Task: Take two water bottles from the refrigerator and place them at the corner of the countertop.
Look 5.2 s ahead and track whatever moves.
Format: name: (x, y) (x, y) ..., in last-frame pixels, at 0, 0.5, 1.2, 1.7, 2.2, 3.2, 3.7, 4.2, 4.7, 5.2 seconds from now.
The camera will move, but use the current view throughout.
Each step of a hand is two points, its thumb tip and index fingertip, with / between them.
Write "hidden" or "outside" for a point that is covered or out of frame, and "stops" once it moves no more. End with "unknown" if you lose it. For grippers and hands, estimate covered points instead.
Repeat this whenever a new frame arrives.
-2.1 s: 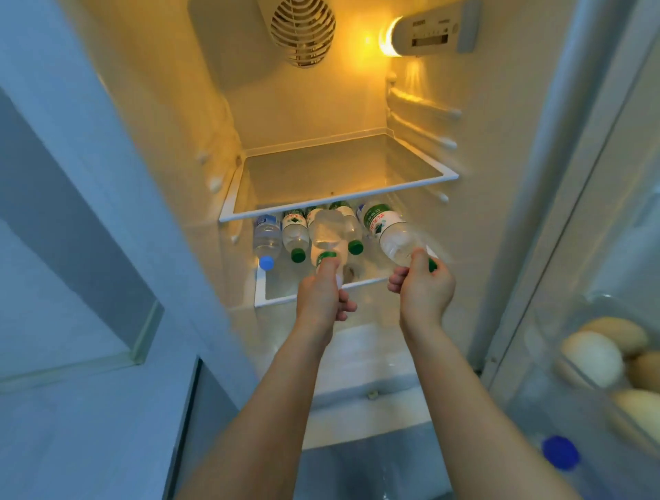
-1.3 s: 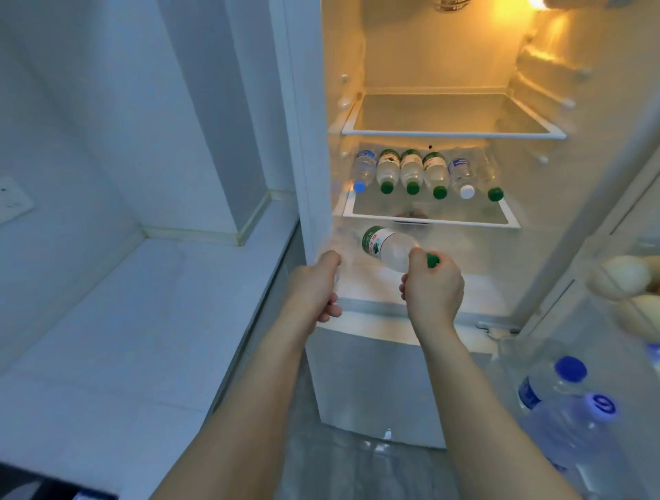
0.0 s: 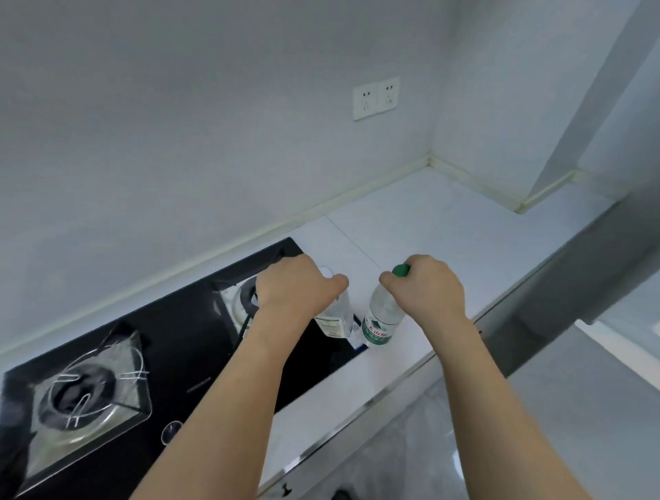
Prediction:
clear bottle with white cap and green neck band: (334, 311) (207, 403) outside hidden hidden hidden hidden hidden hidden hidden
green-capped water bottle with green and white label: (385, 310) (276, 373) outside hidden hidden hidden hidden hidden hidden hidden
left hand: (338, 274)/(310, 283) (199, 346)/(176, 356) outside unknown
right hand: (390, 276)/(408, 287) (267, 324)/(287, 324) outside outside outside outside outside outside outside outside

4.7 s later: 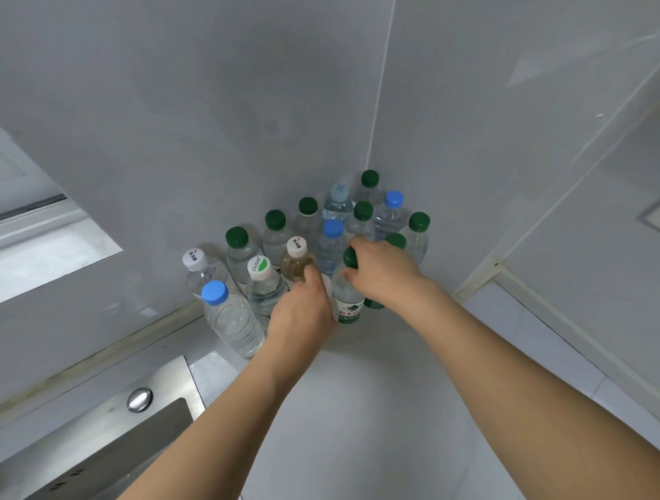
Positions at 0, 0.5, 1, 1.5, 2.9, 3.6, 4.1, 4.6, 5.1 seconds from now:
clear bottle with white cap and green neck band: (326, 304) (352, 355) (396, 441) hidden hidden hidden hidden hidden hidden
green-capped water bottle with green and white label: (348, 291) (383, 335) (435, 401) hidden hidden hidden hidden hidden hidden
left hand: (322, 294)/(314, 277) (387, 309)/(360, 269) outside outside unknown
right hand: (346, 266)/(355, 256) (463, 341)/(482, 285) outside unknown

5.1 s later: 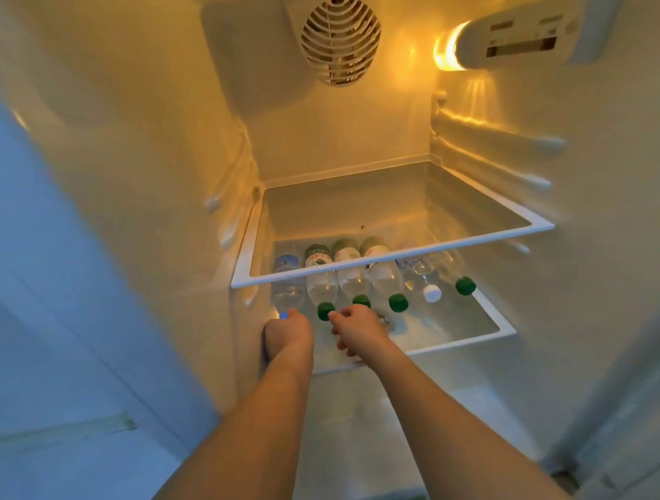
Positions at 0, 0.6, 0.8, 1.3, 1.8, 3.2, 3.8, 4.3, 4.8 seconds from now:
blue-capped water bottle with blue label: (288, 286) (289, 289) (292, 303) (294, 340) (292, 408) hidden hidden hidden hidden
green-capped water bottle with green and white label: (321, 281) (324, 286) (331, 302) (337, 324) (365, 376) outside hidden hidden hidden
left hand: (292, 309)/(288, 326) (298, 314)/(296, 331) (303, 325)/(295, 343) (311, 369)/(305, 394) (304, 444)/(318, 463) unknown
right hand: (330, 311)/(332, 329) (324, 319)/(330, 335) (335, 342)/(339, 354) (349, 358)/(358, 360) (402, 422)/(387, 427) outside unknown

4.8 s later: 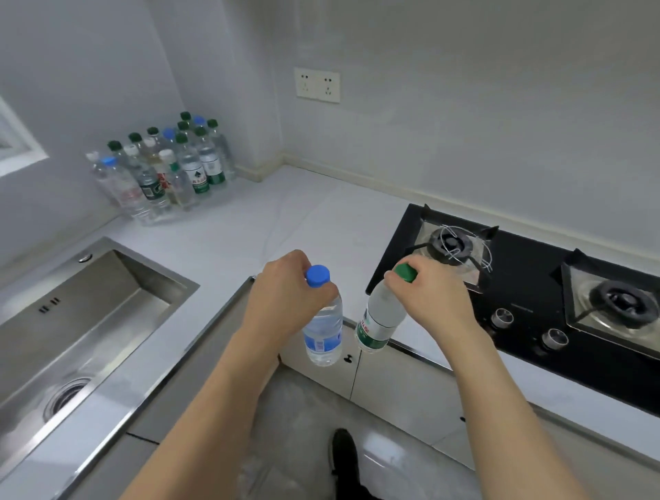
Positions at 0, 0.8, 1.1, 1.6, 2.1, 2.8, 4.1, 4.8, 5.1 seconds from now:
blue-capped water bottle with blue label: (323, 322) (251, 203) (199, 182) (138, 171) (121, 173) (112, 169) hidden hidden hidden
green-capped water bottle with green and white label: (383, 313) (291, 199) (233, 170) (156, 156) (135, 162) (123, 151) hidden hidden hidden
left hand: (326, 284)/(309, 281) (248, 186)/(237, 186) (201, 170)/(189, 171) (139, 165)/(131, 164) (124, 168)/(116, 168) (160, 140)/(153, 138) (599, 276)/(608, 253) outside outside
right hand: (390, 272)/(393, 275) (292, 187)/(296, 191) (238, 164)/(242, 167) (160, 152)/(164, 154) (139, 159)/(140, 158) (183, 149)/(189, 135) (637, 323)/outside outside unknown

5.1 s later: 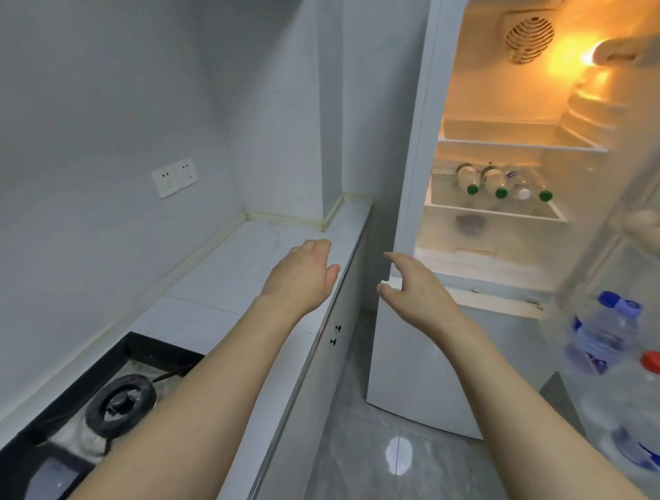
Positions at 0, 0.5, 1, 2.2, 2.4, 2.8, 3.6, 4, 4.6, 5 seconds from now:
green-capped water bottle with green and white label: (468, 178) (468, 178) (468, 178) (471, 172) (471, 171) (472, 172) (474, 176) (471, 187) (421, 220) (344, 293)
green-capped water bottle with green and white label: (494, 181) (494, 181) (494, 181) (499, 174) (498, 174) (499, 174) (511, 177) (520, 174) (471, 190) (393, 239)
left hand: (333, 261)/(324, 246) (419, 218)/(413, 212) (473, 184)/(464, 180) (476, 185)/(463, 193) (472, 185)/(460, 190) (473, 185)/(459, 191) (472, 183)/(472, 197) (462, 193)/(465, 205) (409, 204)/(397, 219) (336, 259)/(319, 272)
right hand: (382, 282)/(387, 249) (454, 234)/(461, 212) (511, 193)/(510, 183) (496, 190)/(505, 198) (496, 187)/(504, 197) (496, 186)/(505, 196) (522, 182)/(512, 193) (532, 190)/(517, 203) (479, 204)/(469, 219) (412, 240)/(406, 260)

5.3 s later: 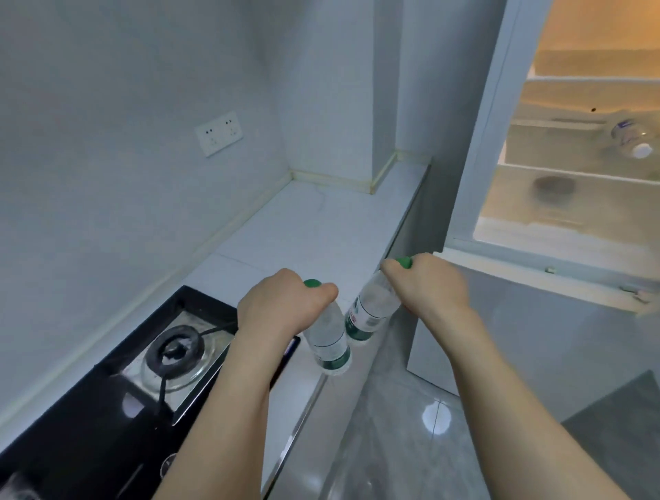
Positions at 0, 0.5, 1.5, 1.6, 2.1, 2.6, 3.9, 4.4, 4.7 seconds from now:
green-capped water bottle with green and white label: (326, 332) (247, 489) hidden hidden hidden hidden hidden hidden hidden
green-capped water bottle with green and white label: (374, 304) (299, 436) hidden hidden hidden hidden hidden hidden hidden
left hand: (326, 287)/(300, 302) (221, 456)/outside unknown
right hand: (392, 260)/(408, 284) (284, 379)/(317, 387) unknown

